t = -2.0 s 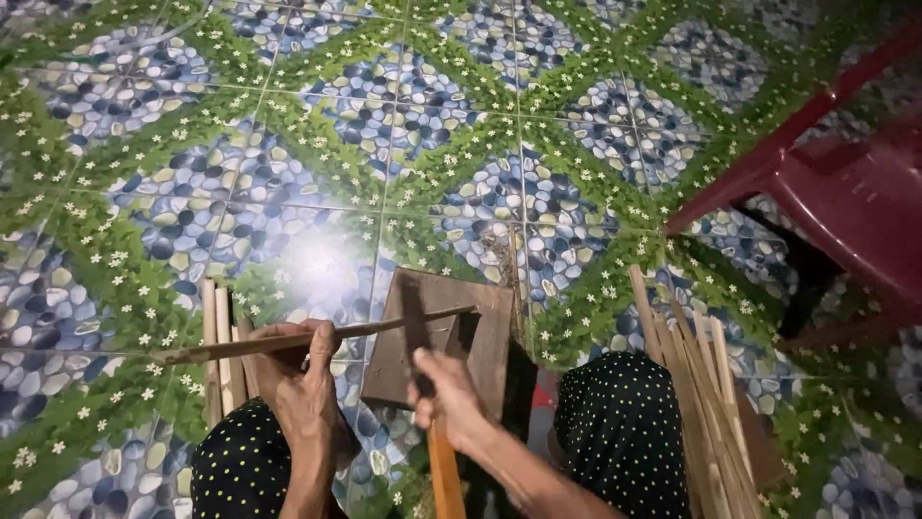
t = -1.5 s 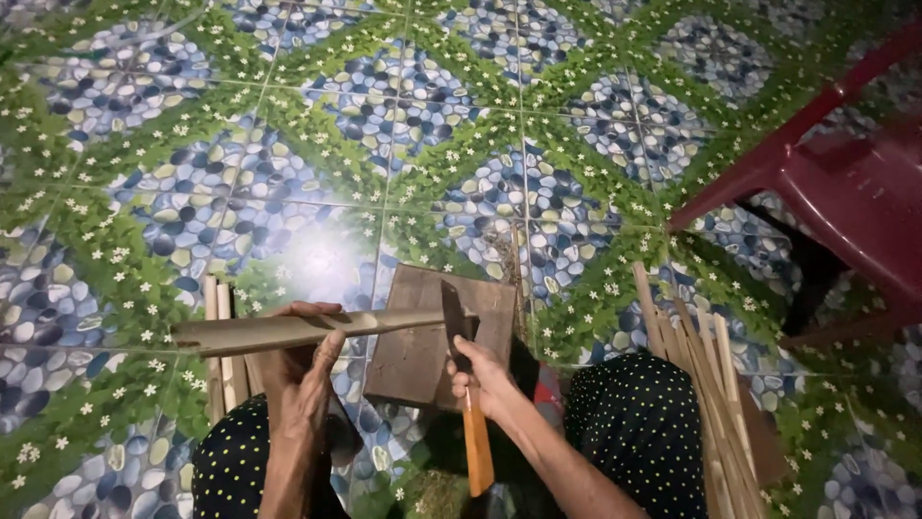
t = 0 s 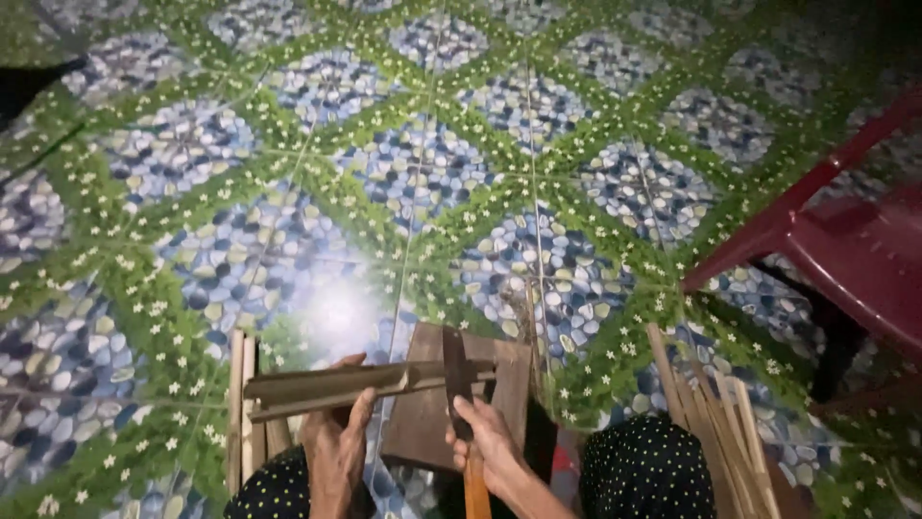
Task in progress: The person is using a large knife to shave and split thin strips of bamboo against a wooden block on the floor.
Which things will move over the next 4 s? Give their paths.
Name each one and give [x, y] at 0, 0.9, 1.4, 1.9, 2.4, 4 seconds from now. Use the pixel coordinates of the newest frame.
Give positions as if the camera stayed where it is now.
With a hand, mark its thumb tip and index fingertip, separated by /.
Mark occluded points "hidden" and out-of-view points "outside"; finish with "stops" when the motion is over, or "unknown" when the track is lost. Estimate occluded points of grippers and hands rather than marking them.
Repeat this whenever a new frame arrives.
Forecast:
large knife with orange handle: [465, 432] [492, 434] [491, 435] [494, 429] [500, 432] [472, 446]
split bamboo piece: [372, 382] [374, 383] [378, 387] [385, 382] [364, 391] [362, 398]
left hand: [366, 388]/[361, 363] [367, 387]/[365, 370] [374, 387]/[371, 380] [382, 384]/[382, 376] [360, 389]/[352, 380] [363, 391]/[361, 381]
right hand: [454, 399]/[453, 414] [483, 399]/[476, 403] [481, 399]/[475, 401] [484, 397]/[481, 403] [496, 400]/[496, 407] [460, 407]/[461, 425]

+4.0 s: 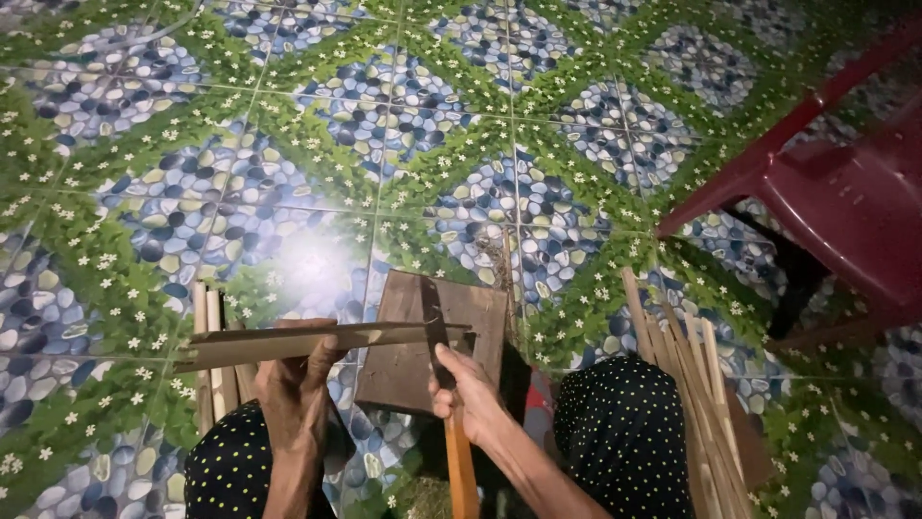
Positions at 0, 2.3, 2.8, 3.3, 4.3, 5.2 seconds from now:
large knife with orange handle: [447, 385] [400, 407] [459, 394] [467, 387] [436, 390] [430, 396]
left hand: [329, 333]/[328, 324] [301, 348]/[302, 366] [323, 334]/[312, 332] [332, 324]/[323, 327] [336, 337]/[310, 329] [357, 336]/[327, 332]
right hand: [434, 348]/[436, 365] [387, 361]/[387, 368] [450, 360]/[451, 365] [461, 356]/[462, 365] [427, 352]/[424, 354] [417, 353]/[417, 361]

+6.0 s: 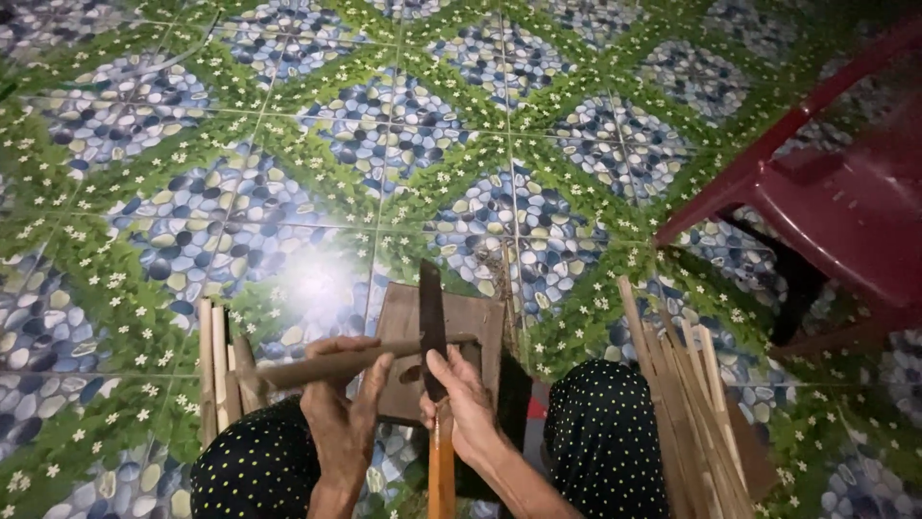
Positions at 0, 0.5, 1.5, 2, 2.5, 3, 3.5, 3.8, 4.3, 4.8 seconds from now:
large knife with orange handle: [438, 395] [471, 359] [448, 388] [477, 377] [474, 391] [476, 397] [472, 397] [469, 401] [464, 407] [468, 401]
split bamboo piece: [363, 359] [453, 355] [390, 333] [331, 337] [335, 340] [319, 342] [313, 345] stops
left hand: [387, 358]/[360, 345] [482, 416]/[478, 393] [396, 354]/[400, 353] [384, 354]/[375, 334] [384, 353]/[378, 347] [367, 352]/[361, 346] [336, 352]/[324, 339] stops
right hand: [426, 355]/[423, 355] [458, 345]/[447, 345] [411, 396]/[408, 355] [457, 345]/[466, 332] [468, 361]/[484, 347] [468, 367]/[482, 357] [462, 366]/[467, 376] [458, 368]/[467, 380] [451, 371]/[458, 382] [459, 366]/[464, 378]

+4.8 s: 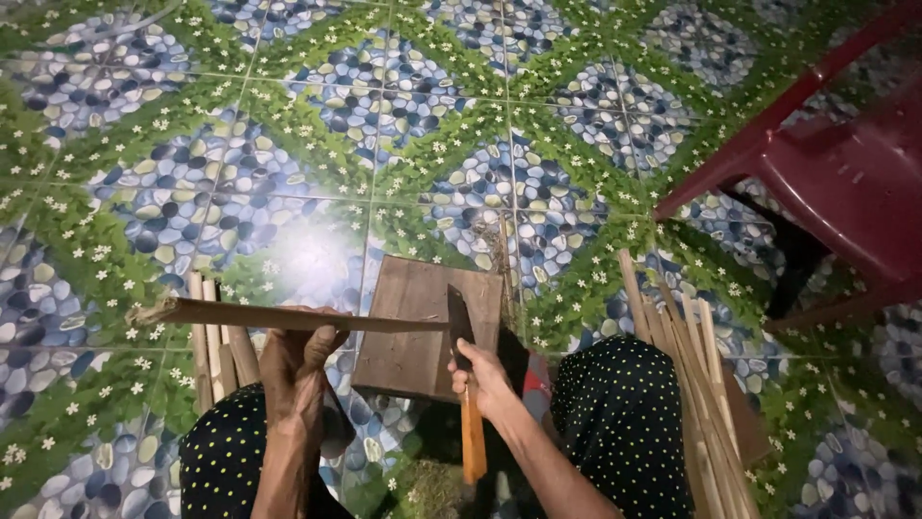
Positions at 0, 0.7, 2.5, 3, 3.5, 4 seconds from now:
large knife with orange handle: [465, 375] [410, 395] [468, 364] [447, 373] [445, 373] [453, 372]
split bamboo piece: [303, 319] [305, 318] [337, 320] [323, 319] [326, 320] [339, 316]
left hand: [329, 326]/[318, 314] [322, 327]/[310, 310] [360, 316]/[349, 314] [283, 317]/[262, 299] [303, 315]/[279, 292] [322, 316]/[313, 288]
right hand: [456, 339]/[461, 352] [396, 355]/[399, 365] [456, 327]/[458, 330] [432, 340]/[432, 343] [432, 341]/[432, 346] [437, 339]/[438, 341]

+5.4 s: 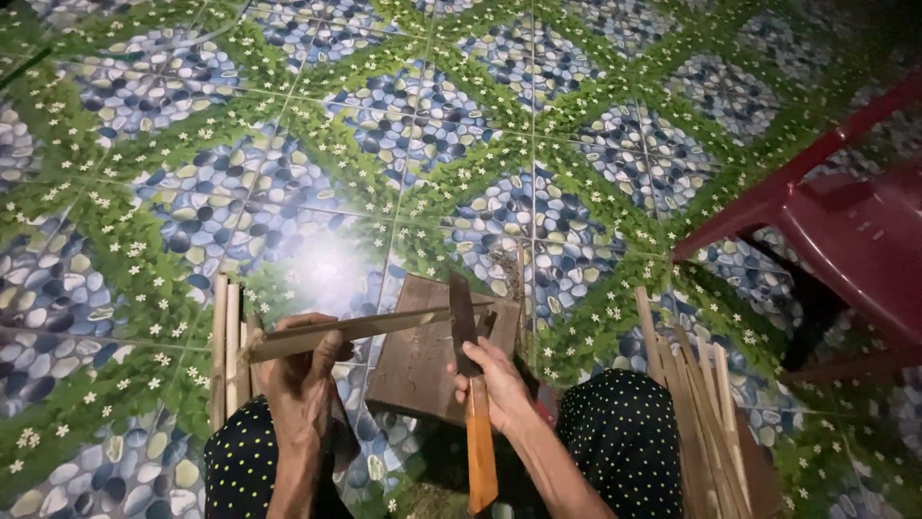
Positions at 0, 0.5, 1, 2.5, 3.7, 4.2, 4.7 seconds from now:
large knife with orange handle: [471, 379] [451, 387] [423, 406] [458, 400] [404, 425] [419, 416] [454, 388]
left hand: [337, 330]/[331, 325] [342, 337]/[340, 334] [346, 336]/[346, 334] [325, 345]/[306, 317] [305, 336]/[289, 326] [309, 334]/[289, 326] [305, 329]/[301, 323]
right hand: [461, 347]/[463, 349] [432, 348]/[424, 349] [408, 364]/[403, 373] [447, 361]/[448, 369] [396, 380]/[388, 390] [403, 379]/[395, 384] [446, 353]/[440, 363]

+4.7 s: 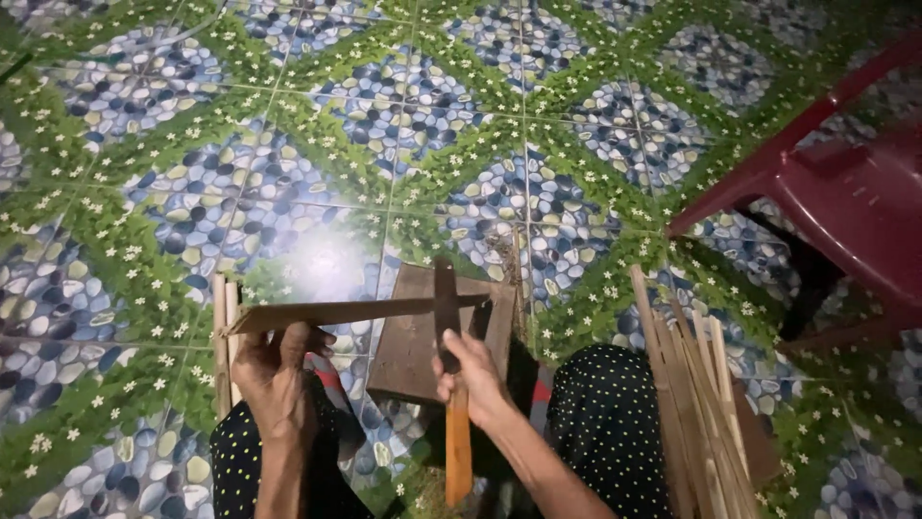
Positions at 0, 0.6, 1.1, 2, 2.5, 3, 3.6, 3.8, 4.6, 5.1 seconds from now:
large knife with orange handle: [452, 371] [379, 419] [451, 362] [469, 359] [470, 373] [468, 369] [466, 370] [466, 364] [708, 327] [646, 311]
split bamboo piece: [360, 308] [374, 311] [371, 315] [350, 320] [354, 315] [345, 317] stops
left hand: [300, 318]/[296, 313] [323, 326]/[318, 322] [340, 326]/[336, 318] [313, 323]/[301, 330] [340, 321]/[340, 329] [326, 313]/[324, 302] [324, 316]/[319, 303] [321, 315]/[315, 300] [330, 318]/[322, 300] [333, 317]/[328, 297]
right hand: [443, 336]/[438, 347] [366, 369]/[353, 358] [438, 326]/[430, 334] [458, 319]/[456, 332] [459, 342]/[469, 333] [456, 341]/[464, 338] [451, 343]/[454, 334] [451, 343]/[459, 338] [719, 314]/[712, 312] [634, 305]/[633, 301]

